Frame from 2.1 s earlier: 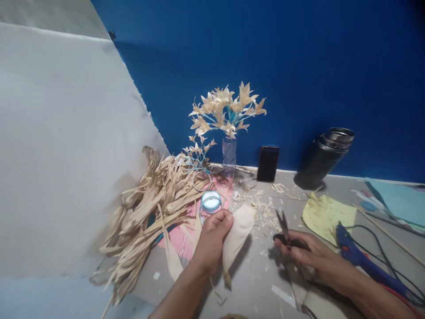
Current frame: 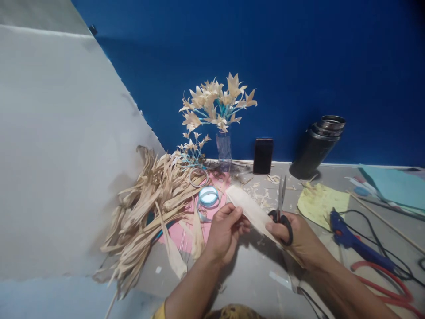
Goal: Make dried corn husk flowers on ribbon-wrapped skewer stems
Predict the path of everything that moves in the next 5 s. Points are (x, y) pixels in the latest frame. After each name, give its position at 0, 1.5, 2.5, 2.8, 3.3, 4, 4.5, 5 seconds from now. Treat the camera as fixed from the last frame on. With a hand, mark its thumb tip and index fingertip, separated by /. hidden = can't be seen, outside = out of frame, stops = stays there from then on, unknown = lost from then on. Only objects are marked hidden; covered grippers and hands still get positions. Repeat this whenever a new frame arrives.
black-handled scissors: (280, 211) (286, 219) (311, 203) (290, 216) (293, 217) (291, 215) stops
broad pale corn husk leaf: (258, 217) (266, 226) (288, 219) (267, 221) (270, 223) (271, 218) (265, 217) (276, 231)
left hand: (247, 209)/(245, 214) (263, 216)/(264, 223) (278, 243)/(269, 249) (283, 236)/(273, 240) (269, 225)/(265, 235) (267, 221)/(267, 234) (266, 219)/(264, 236) (273, 221)/(266, 232)
right hand: (263, 225)/(271, 230) (267, 224)/(272, 227) (283, 210)/(286, 216) (272, 224)/(277, 227) (273, 224)/(278, 228) (270, 221)/(277, 230) (268, 223)/(274, 228) (267, 224)/(274, 227)

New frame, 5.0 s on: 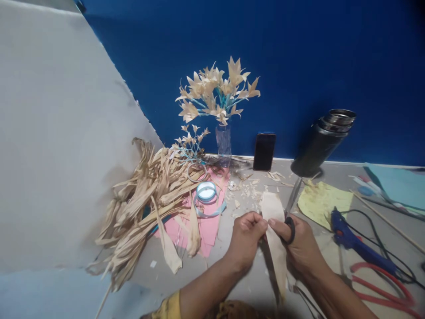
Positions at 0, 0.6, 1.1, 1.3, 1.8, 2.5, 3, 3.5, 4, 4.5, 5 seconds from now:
black-handled scissors: (289, 213) (289, 216) (284, 214) (293, 208) (295, 209) (288, 214) (263, 223) (268, 220) (263, 224) (260, 229) (273, 216)
broad pale corn husk leaf: (275, 230) (273, 229) (271, 229) (273, 235) (276, 236) (252, 220) (238, 196) (248, 199) (253, 231) stops
small corn husk piece: hidden hidden hidden hidden hidden hidden hidden (276, 195) (264, 193) (260, 193) (243, 176)
left hand: (272, 220)/(264, 231) (270, 219)/(263, 233) (265, 215)/(260, 228) (263, 216)/(261, 230) (274, 228)/(267, 237) (242, 209)/(240, 212) (222, 199)/(220, 198) (231, 201)/(228, 201) (212, 196)/(201, 185) (259, 199)/(257, 202) (253, 178)/(244, 181)
right hand: (266, 222)/(272, 226) (265, 224)/(274, 229) (267, 223)/(272, 228) (272, 217)/(278, 221) (272, 215)/(278, 217) (271, 224)/(276, 225) (257, 237)/(256, 238) (259, 229)/(264, 241) (255, 234)/(269, 246) (254, 239)/(270, 247) (263, 229)/(263, 232)

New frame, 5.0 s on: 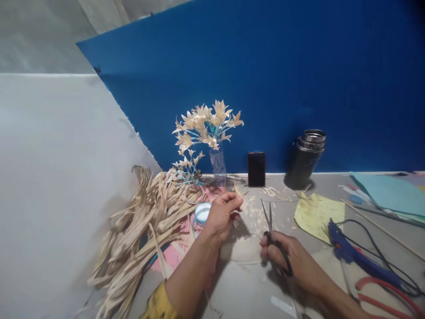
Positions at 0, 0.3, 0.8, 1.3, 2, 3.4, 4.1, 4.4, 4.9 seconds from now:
black-handled scissors: (271, 235) (265, 244) (264, 245) (265, 245) (265, 243) (292, 232) (289, 240) (286, 237) (287, 236)
small corn husk piece: (238, 196) (248, 206) (250, 212) (251, 213) (254, 218) (265, 245) (265, 256) (264, 249) (269, 251)
left hand: (246, 198)/(239, 201) (251, 211)/(248, 215) (252, 214)/(249, 218) (256, 214)/(248, 218) (259, 223)/(253, 226) (254, 233)/(260, 246) (258, 250)/(259, 256) (269, 253)/(264, 254) (265, 248)/(264, 251)
right hand: (262, 250)/(264, 254) (259, 257)/(265, 264) (258, 257)/(272, 269) (258, 257)/(273, 271) (257, 252)/(273, 269) (269, 243)/(274, 243) (266, 256)/(274, 256) (263, 257)/(272, 251) (262, 252)/(271, 249)

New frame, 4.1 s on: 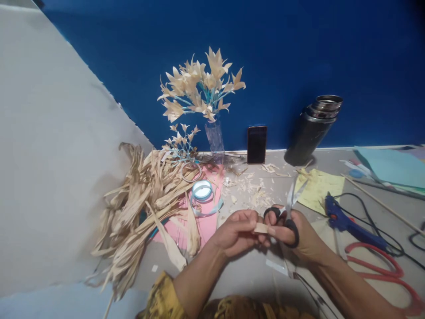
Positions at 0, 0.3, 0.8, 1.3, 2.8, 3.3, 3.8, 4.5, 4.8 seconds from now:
black-handled scissors: (288, 213) (283, 210) (285, 209) (280, 212) (283, 210) (280, 209) (259, 220) (256, 227) (256, 227)
small corn husk piece: (262, 228) (260, 221) (265, 223) (264, 225) (259, 217) (257, 218) (241, 205) stops
left hand: (256, 223)/(256, 228) (266, 225)/(261, 226) (263, 221)/(260, 224) (267, 225)/(260, 227) (263, 216)/(256, 219) (256, 213)/(249, 216) (240, 203)/(236, 206) (240, 204)/(237, 209) (241, 206)/(237, 210)
right hand: (263, 228)/(271, 227) (260, 229)/(268, 223) (259, 225)/(268, 221) (260, 229)/(265, 222) (262, 218)/(268, 217) (258, 220)/(264, 218) (258, 229)/(255, 240) (250, 245)/(264, 251) (251, 247)/(261, 253)

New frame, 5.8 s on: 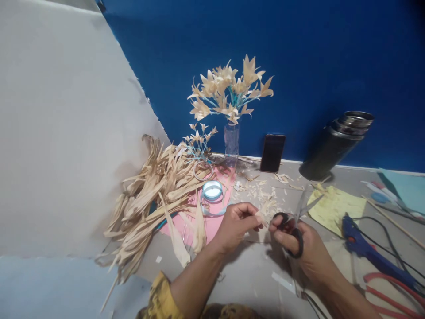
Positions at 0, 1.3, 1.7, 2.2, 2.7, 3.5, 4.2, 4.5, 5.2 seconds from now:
black-handled scissors: (295, 222) (297, 220) (296, 224) (300, 220) (296, 223) (269, 232) (268, 237) (267, 238) (299, 222)
small corn husk piece: (262, 219) (275, 231) (275, 236) (278, 233) (278, 238) (260, 214) (255, 214) (253, 214) (272, 225)
left hand: (266, 221)/(259, 223) (282, 236)/(272, 237) (280, 239)/(272, 237) (282, 232)/(275, 234) (283, 237)/(274, 239) (260, 213)/(253, 213) (254, 213)/(249, 213) (254, 213)/(248, 213) (275, 225)/(265, 223)
right hand: (271, 232)/(273, 230) (275, 228)/(279, 225) (273, 234)/(278, 230) (280, 228)/(282, 229) (278, 237)/(279, 231) (270, 243)/(266, 255) (264, 250)/(275, 269) (263, 251)/(278, 271) (272, 228)/(276, 225)

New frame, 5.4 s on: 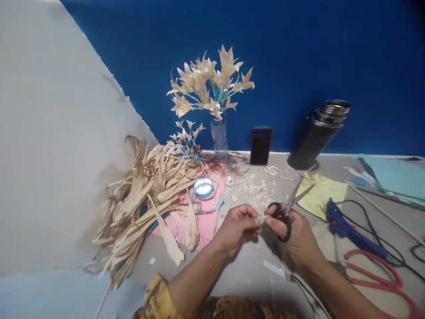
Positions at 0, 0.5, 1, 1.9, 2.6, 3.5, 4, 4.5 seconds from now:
black-handled scissors: (286, 211) (258, 220) (256, 221) (257, 223) (257, 223) (263, 217) (288, 206) (290, 208)
small corn husk piece: (262, 219) (252, 212) (250, 208) (251, 207) (251, 207) (250, 207) (259, 215) (266, 218)
left hand: (264, 222)/(256, 221) (252, 207)/(245, 208) (252, 207)/(245, 208) (253, 208)/(246, 209) (253, 207)/(247, 209) (252, 207)/(246, 207) (260, 213)/(254, 214) (267, 219)/(261, 221)
right hand: (265, 217)/(268, 215) (250, 225)/(254, 244) (246, 228)/(256, 245) (248, 233)/(257, 244) (247, 231)/(258, 243) (250, 227)/(259, 239) (264, 215)/(266, 210) (267, 216)/(270, 213)

